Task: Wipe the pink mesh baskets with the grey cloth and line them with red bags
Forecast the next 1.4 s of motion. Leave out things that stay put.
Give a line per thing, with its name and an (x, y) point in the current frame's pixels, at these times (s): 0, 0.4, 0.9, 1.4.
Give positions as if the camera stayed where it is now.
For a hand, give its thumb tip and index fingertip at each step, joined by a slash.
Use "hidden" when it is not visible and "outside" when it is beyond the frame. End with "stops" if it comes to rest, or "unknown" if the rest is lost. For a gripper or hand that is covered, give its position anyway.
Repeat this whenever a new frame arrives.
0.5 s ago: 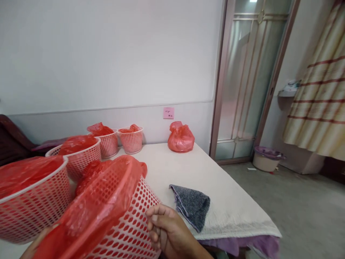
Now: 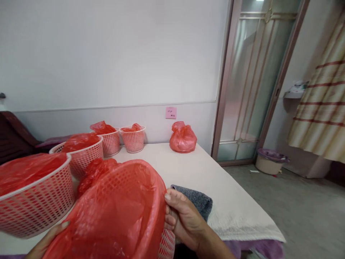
pink mesh basket: (119, 219) (131, 218) (157, 210) (151, 203)
red plastic liner bag: (111, 212) (134, 214) (157, 210) (153, 191)
right hand: (165, 193)/(168, 204) (184, 178)/(185, 187) (191, 188)/(195, 190) (185, 179)/(189, 183)

